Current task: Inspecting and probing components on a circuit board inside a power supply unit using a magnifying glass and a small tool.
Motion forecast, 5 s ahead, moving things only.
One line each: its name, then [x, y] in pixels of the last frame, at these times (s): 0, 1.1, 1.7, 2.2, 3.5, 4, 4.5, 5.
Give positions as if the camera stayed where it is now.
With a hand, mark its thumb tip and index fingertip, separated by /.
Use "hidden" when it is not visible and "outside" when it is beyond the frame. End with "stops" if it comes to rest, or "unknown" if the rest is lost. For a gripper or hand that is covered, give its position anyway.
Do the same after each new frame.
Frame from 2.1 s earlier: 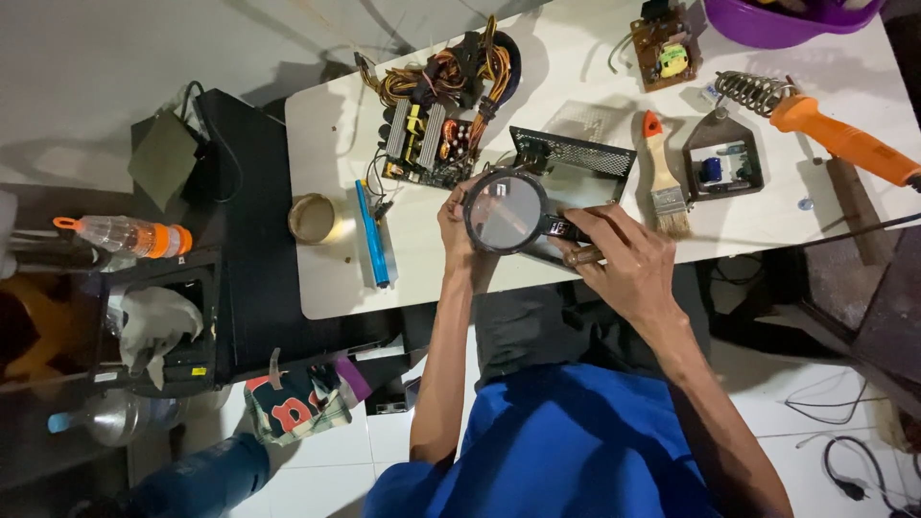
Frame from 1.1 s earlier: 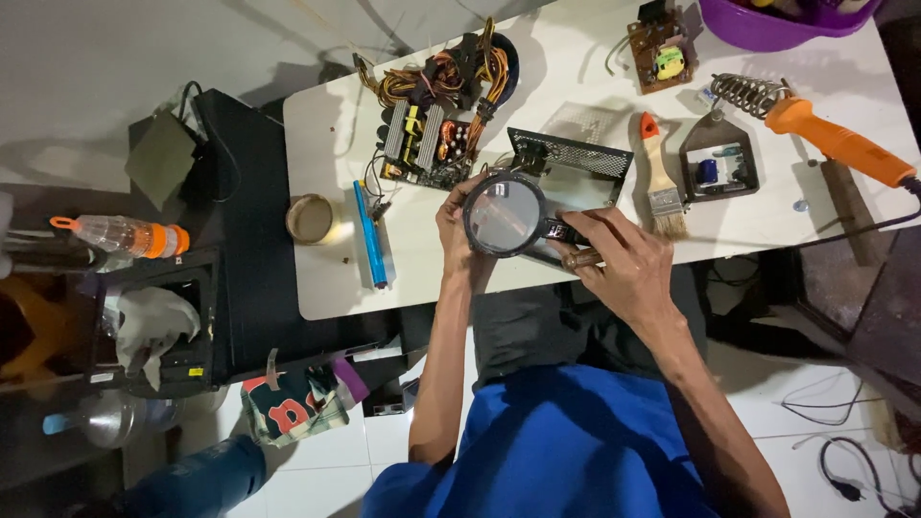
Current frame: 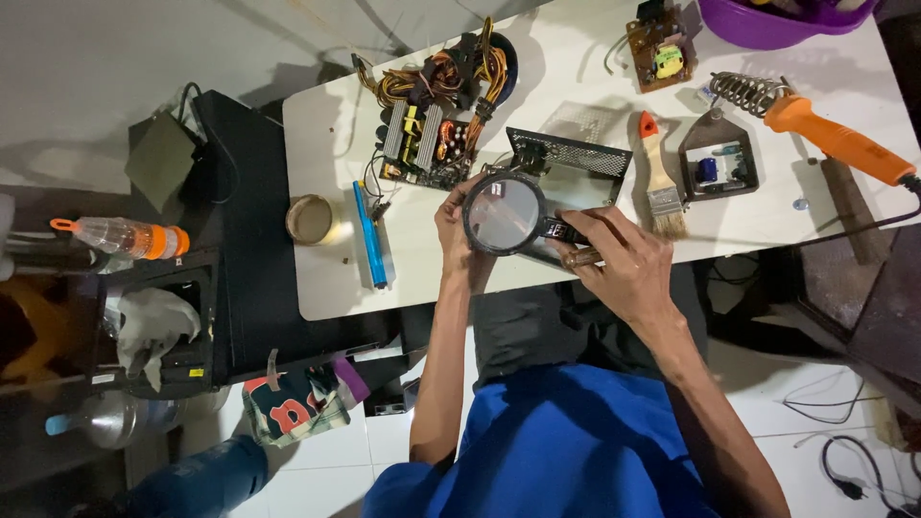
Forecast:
black magnifying glass: [527, 222] [658, 191] [670, 182] stops
small clear-handled screwdriver: [574, 259] [696, 248] hidden hidden [556, 172] stops
right hand: [552, 243]/[564, 214] [660, 222]/[687, 202] [669, 211]/[685, 218] [663, 210]/[686, 195] [524, 173]/[529, 165] [532, 166]/[534, 163] [527, 166]/[524, 173] [534, 168]/[528, 175]

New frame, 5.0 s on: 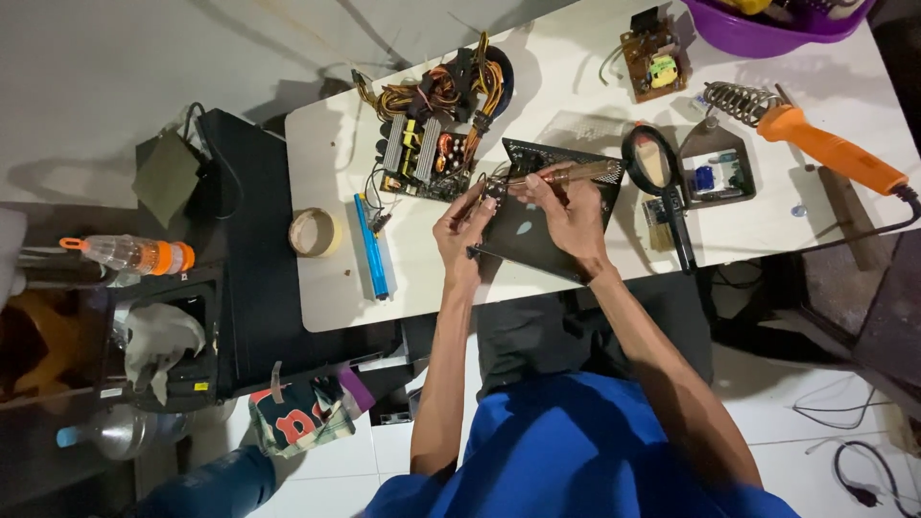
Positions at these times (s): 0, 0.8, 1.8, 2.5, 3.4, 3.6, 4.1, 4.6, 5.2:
small clear-handled screwdriver: [558, 176] [559, 176] [561, 177] [558, 184] [554, 196] [554, 193] stops
right hand: [533, 178]/[527, 185] [528, 179]/[523, 187] [529, 181]/[532, 184] [525, 183]/[529, 189] [524, 192]/[535, 199] [520, 188]/[529, 199] stops

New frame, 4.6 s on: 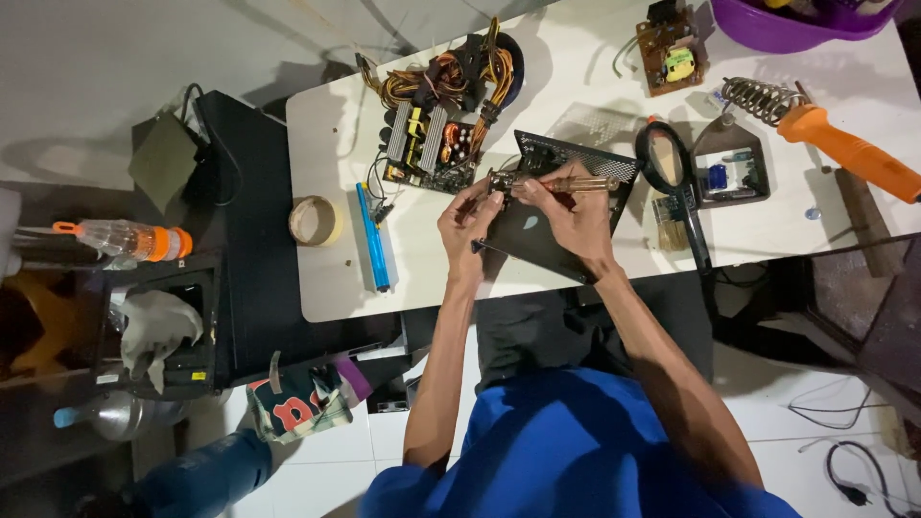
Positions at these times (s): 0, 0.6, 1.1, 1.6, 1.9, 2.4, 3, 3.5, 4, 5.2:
right hand: [525, 181]/[529, 196] [531, 177]/[541, 181] [536, 176]/[542, 176] [525, 175]/[524, 184] [536, 175]/[541, 177] [538, 175]/[541, 177] [532, 175]/[532, 179] stops

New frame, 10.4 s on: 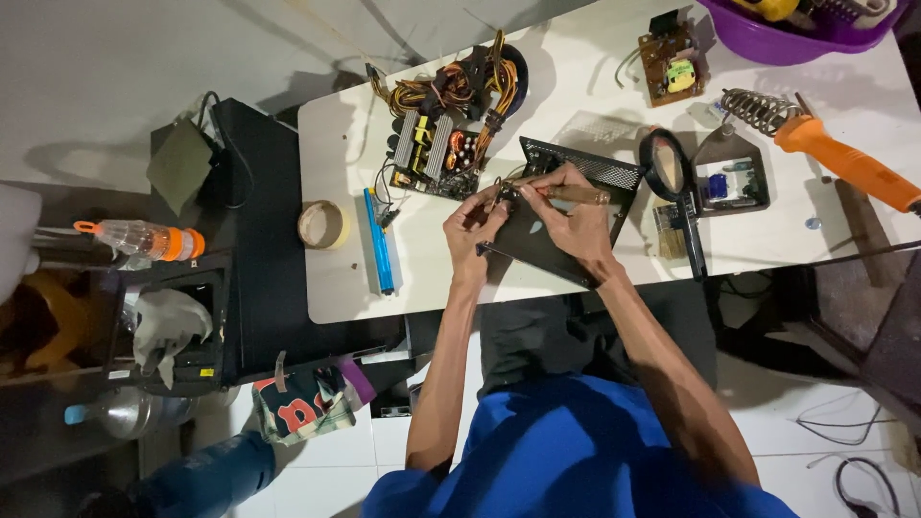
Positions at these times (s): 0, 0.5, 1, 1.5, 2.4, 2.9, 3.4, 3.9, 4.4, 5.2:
small clear-handled screwdriver: [557, 191] [562, 189] [565, 187] [562, 173] [565, 179] [560, 184] [561, 184] [557, 188] [552, 190] [560, 187]

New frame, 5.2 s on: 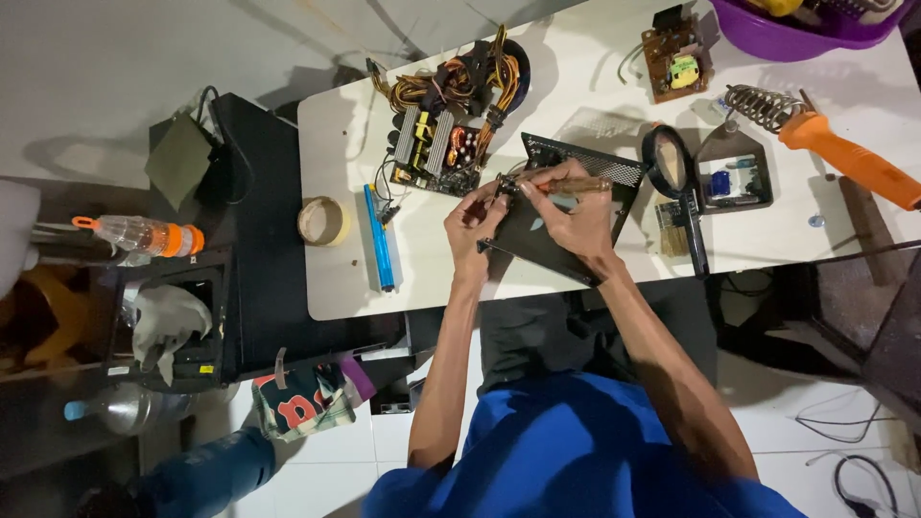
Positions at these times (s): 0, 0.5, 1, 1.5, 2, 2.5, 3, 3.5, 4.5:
right hand: [516, 181]/[526, 179] [519, 185]/[527, 185] [519, 185]/[530, 183] [525, 181]/[537, 178] [526, 182]/[538, 180] [524, 174]/[525, 187] [514, 182]/[525, 177] [524, 184]/[536, 181] [536, 177]/[542, 179]

